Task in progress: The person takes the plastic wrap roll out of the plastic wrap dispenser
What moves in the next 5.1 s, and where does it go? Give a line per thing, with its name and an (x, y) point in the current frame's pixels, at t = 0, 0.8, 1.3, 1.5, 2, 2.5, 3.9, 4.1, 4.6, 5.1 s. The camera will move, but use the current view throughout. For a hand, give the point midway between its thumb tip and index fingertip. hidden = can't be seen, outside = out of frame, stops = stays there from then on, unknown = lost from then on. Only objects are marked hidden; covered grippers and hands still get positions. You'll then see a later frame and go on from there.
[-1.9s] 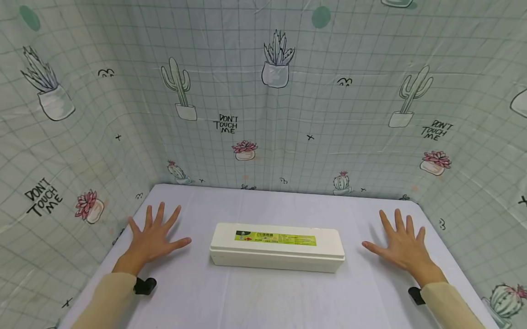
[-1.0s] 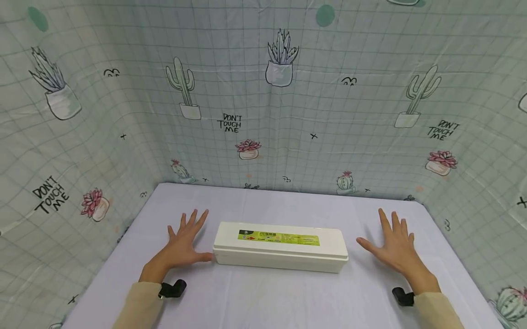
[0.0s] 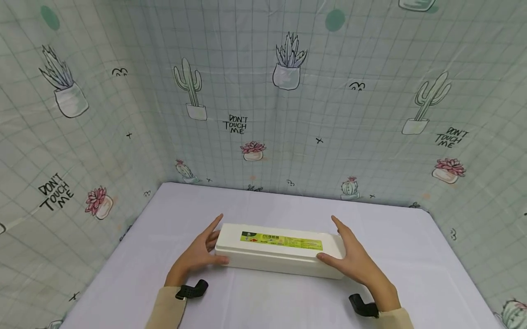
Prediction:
right hand: (326, 232) (318, 247) stops

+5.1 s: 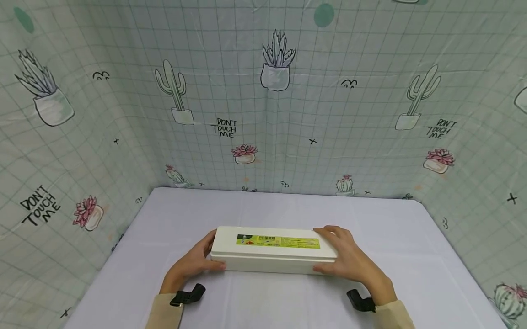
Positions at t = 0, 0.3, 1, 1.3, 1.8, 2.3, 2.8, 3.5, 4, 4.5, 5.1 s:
white dispenser lid with green label: (278, 242) (278, 243) (279, 241) (279, 241) (279, 241) (279, 241) (281, 236) (289, 231) (299, 225) (313, 218) (332, 212)
right hand: (314, 246) (314, 247) (314, 245) (315, 245) (315, 246) (315, 246) (316, 242) (325, 238) (334, 235) (348, 231) (367, 227)

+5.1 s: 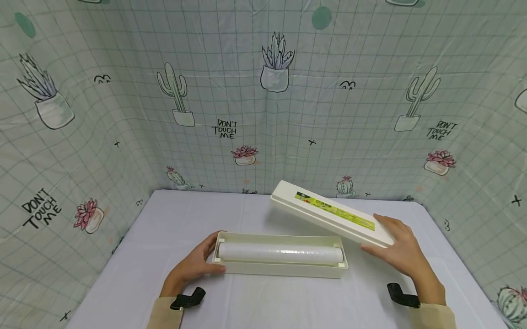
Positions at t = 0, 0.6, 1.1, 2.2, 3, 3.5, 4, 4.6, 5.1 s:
white dispenser lid with green label: (333, 214) (357, 211) (375, 212) (400, 218) (406, 224) (408, 225) (411, 227) (412, 230) (412, 232)
right hand: (368, 228) (392, 230) (407, 234) (433, 239) (436, 246) (441, 248) (444, 249) (446, 252) (445, 255)

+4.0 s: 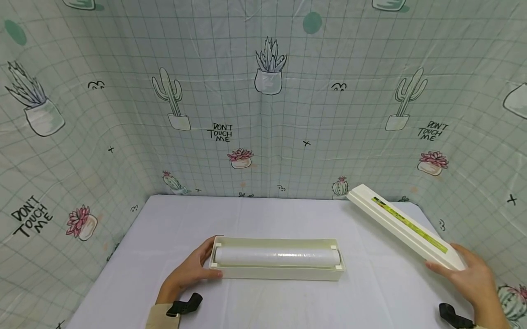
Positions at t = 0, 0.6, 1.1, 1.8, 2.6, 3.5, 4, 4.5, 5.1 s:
white dispenser lid with green label: (406, 227) (408, 229) (407, 231) (406, 234) (408, 239) stops
right hand: (440, 248) (442, 251) (441, 254) (441, 256) (438, 258) (437, 246) (401, 225) (381, 224) (372, 227)

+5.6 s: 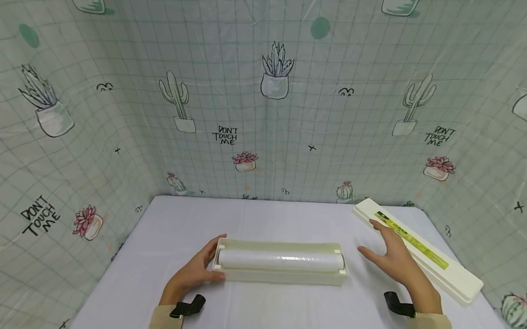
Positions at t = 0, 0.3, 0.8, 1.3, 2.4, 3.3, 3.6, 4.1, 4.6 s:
right hand: (364, 232) (352, 234) (334, 242) (326, 250) (322, 257) (315, 257) stops

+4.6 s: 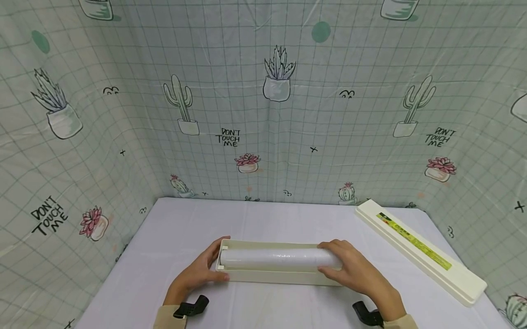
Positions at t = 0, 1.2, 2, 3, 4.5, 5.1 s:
plastic wrap roll: (283, 259) (301, 241) (309, 237) (314, 234) (322, 233) (325, 232)
right hand: (319, 256) (338, 245) (344, 243) (348, 241) (355, 242) (358, 242)

